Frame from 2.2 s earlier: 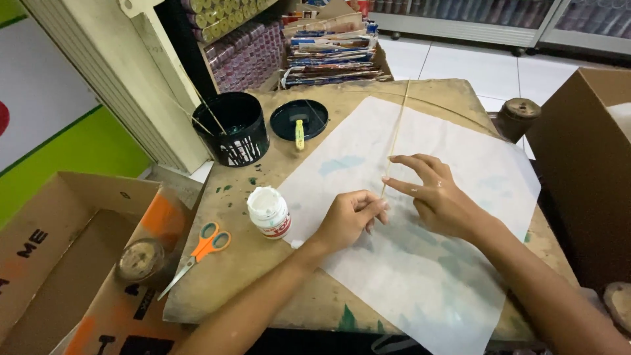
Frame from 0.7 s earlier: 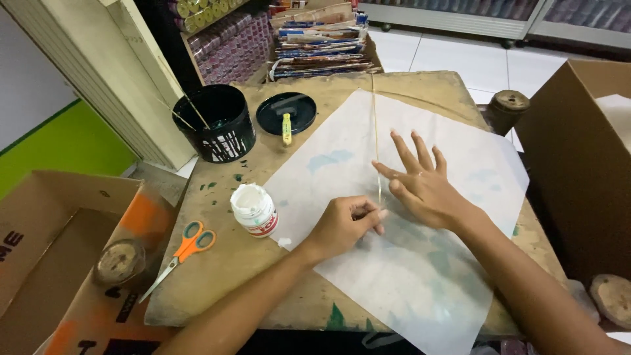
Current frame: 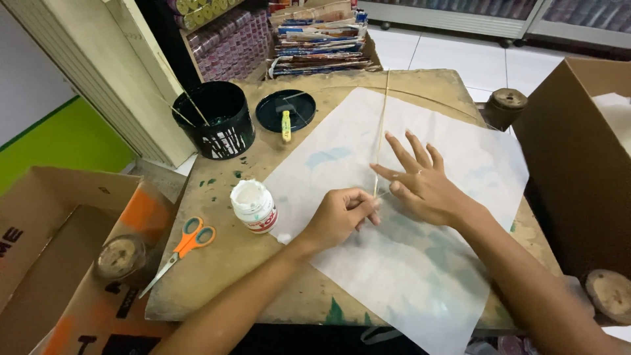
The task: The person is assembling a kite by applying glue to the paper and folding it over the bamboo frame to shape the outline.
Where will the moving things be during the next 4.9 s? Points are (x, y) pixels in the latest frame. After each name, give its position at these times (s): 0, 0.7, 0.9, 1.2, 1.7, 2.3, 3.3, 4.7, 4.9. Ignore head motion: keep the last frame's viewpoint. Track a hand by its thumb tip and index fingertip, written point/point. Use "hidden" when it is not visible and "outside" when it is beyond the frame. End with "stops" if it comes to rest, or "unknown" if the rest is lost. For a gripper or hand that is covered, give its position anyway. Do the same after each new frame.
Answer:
bamboo kite frame: (381, 133) (387, 124) (387, 127) (385, 142) (385, 144) (392, 148) (392, 137) (395, 145) (395, 143)
left hand: (375, 203)/(377, 213) (377, 206)/(378, 218) (375, 203)/(378, 212) (385, 220)/(385, 231) (386, 226)/(387, 234) (398, 228)/(397, 236) (382, 209)/(383, 220) (394, 223)/(391, 238) (391, 220)/(390, 234)
right hand: (389, 185)/(371, 167) (405, 181)/(388, 158) (397, 194)/(377, 172) (397, 186)/(382, 166) (395, 185)/(380, 170) (404, 189)/(392, 180) (420, 171)/(402, 165) (405, 175)/(394, 157) (411, 169)/(400, 156)

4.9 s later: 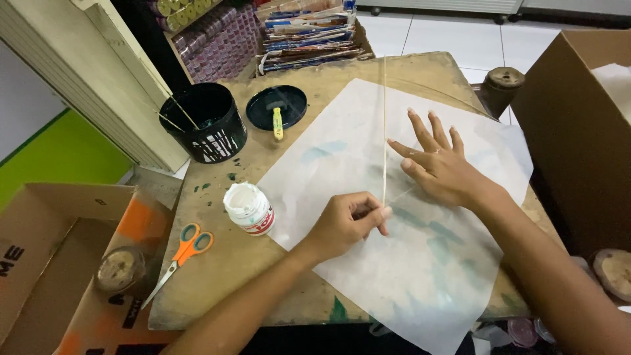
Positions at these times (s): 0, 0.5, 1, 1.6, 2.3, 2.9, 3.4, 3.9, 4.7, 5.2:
white glue jar with red label: (249, 210) (249, 210) (249, 210) (249, 210) (249, 210) (249, 210) (249, 210) (249, 210) (248, 217) (262, 199)
left hand: (384, 212)/(383, 226) (390, 219)/(388, 232) (382, 210)/(382, 221) (379, 207)/(379, 217) (396, 224)/(392, 236) (383, 217)/(382, 227) (360, 196)/(357, 206) (336, 127)/(335, 117) (246, 222)/(236, 189) (276, 224)/(268, 175)
right hand: (402, 157)/(392, 144) (395, 161)/(382, 150) (382, 166)/(369, 154) (394, 151)/(378, 143) (403, 146)/(391, 139) (416, 136)/(401, 112) (423, 127)/(407, 98) (404, 139)/(382, 112) (277, 232)/(262, 204) (314, 225)/(297, 195)

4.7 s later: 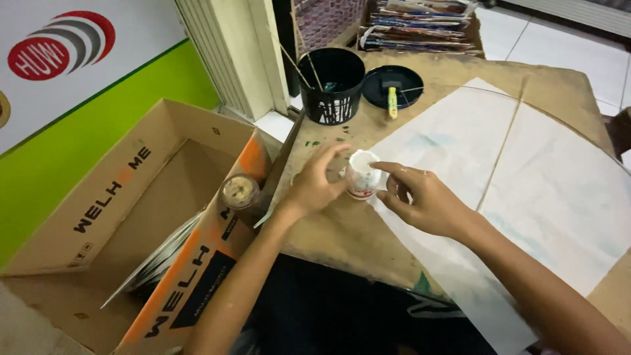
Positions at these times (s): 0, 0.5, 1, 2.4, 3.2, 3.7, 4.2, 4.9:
white glue jar with red label: (362, 176) (379, 164) (383, 179) (392, 181) (394, 177) (394, 183) (390, 188) (387, 184)
left hand: (354, 180)/(353, 149) (379, 190)/(386, 146) (381, 200)/(391, 162) (390, 197)/(407, 172) (391, 193)/(405, 160) (388, 199)/(402, 164) (388, 206)/(402, 174) (383, 203)/(396, 164)
right hand: (383, 196)/(374, 169) (418, 201)/(409, 171) (403, 214)/(395, 189) (412, 225)/(402, 200) (421, 222)/(424, 220) (412, 214)/(402, 196) (409, 231)/(404, 202) (433, 220)/(411, 199)

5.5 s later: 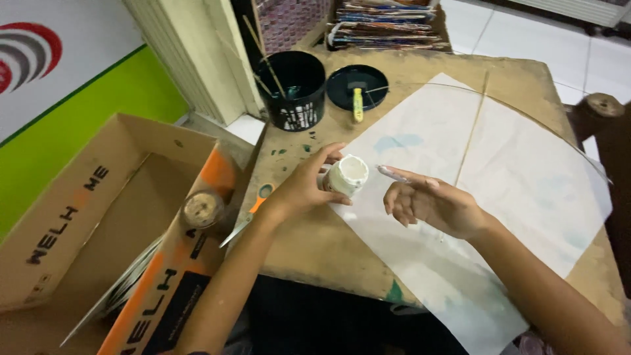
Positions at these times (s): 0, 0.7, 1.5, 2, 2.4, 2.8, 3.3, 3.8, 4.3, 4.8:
bamboo kite frame: (469, 143) (469, 143) (469, 143) (476, 149) (472, 151) (472, 150) (479, 149) (493, 160) (496, 153) (504, 134)
white glue jar with red label: (346, 177) (305, 176) stops
left hand: (352, 205)/(344, 142) (387, 167)/(395, 150) (443, 174)/(439, 162) (440, 171)/(432, 158) (440, 171)/(434, 167) (438, 167)/(435, 168) (440, 169)/(441, 153) (436, 224)/(423, 207) (433, 213)/(422, 184) (416, 194)/(405, 162)
right hand: (433, 182)/(383, 167) (503, 126)/(489, 106) (495, 161)/(489, 156) (506, 156)/(490, 154) (511, 149)/(491, 153) (515, 146)/(487, 157) (518, 150)/(488, 151) (530, 143)/(499, 139) (525, 148)/(510, 136) (497, 159)/(492, 138)

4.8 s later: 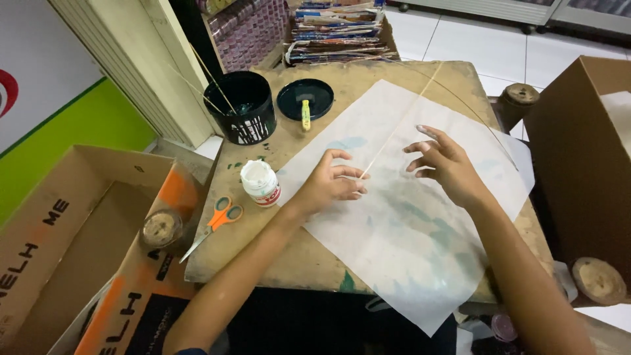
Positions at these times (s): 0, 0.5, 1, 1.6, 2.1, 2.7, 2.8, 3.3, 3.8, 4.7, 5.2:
bamboo kite frame: (402, 120) (395, 128) (388, 137) (384, 142) (377, 142) (378, 136) (385, 132) (398, 145) (416, 130) (403, 168) (400, 177)
left hand: (359, 185)/(348, 158) (353, 193)/(359, 181) (379, 208)/(381, 187) (376, 219)/(380, 198) (382, 221)/(381, 196) (382, 210)/(380, 188) (382, 212)/(382, 190) (384, 228)/(388, 202) (388, 236)/(394, 212) (330, 109)/(327, 89) (325, 113)/(331, 113)
right hand: (424, 144)/(419, 126) (405, 167)/(391, 143) (409, 150)/(395, 126) (414, 160)/(385, 136) (414, 182)/(384, 159) (418, 181)/(388, 153) (420, 183)/(387, 153) (425, 134)/(410, 102) (425, 114)/(455, 87) (405, 156)/(425, 117) (413, 183)/(407, 151)

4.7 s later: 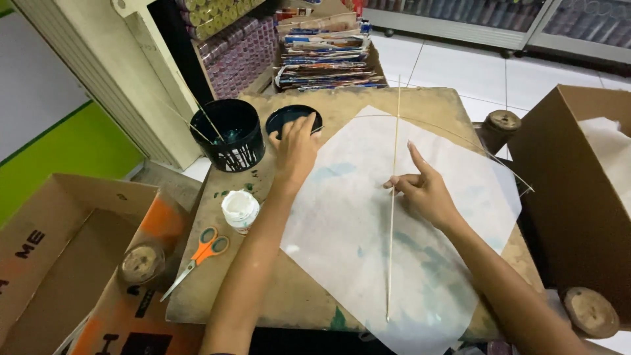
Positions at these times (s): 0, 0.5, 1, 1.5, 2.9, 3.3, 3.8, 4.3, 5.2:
bamboo kite frame: (393, 192) (391, 200) (395, 196) (391, 207) (382, 218) (383, 217) (379, 223) (383, 219) (393, 224)
left hand: (318, 134)/(314, 115) (313, 138)/(319, 137) (315, 136)/(325, 131) (315, 140)/(326, 133) (316, 141)/(326, 136) (316, 142)/(326, 142) (314, 142)/(323, 143) (318, 144)/(327, 144) (321, 149)/(329, 150)
right hand: (394, 181)/(412, 141) (403, 209)/(396, 176) (394, 209)/(389, 179) (391, 271)/(377, 238) (392, 228)/(384, 198) (395, 215)/(385, 188) (394, 232)/(384, 205) (403, 184)/(400, 162) (391, 167)/(402, 143)

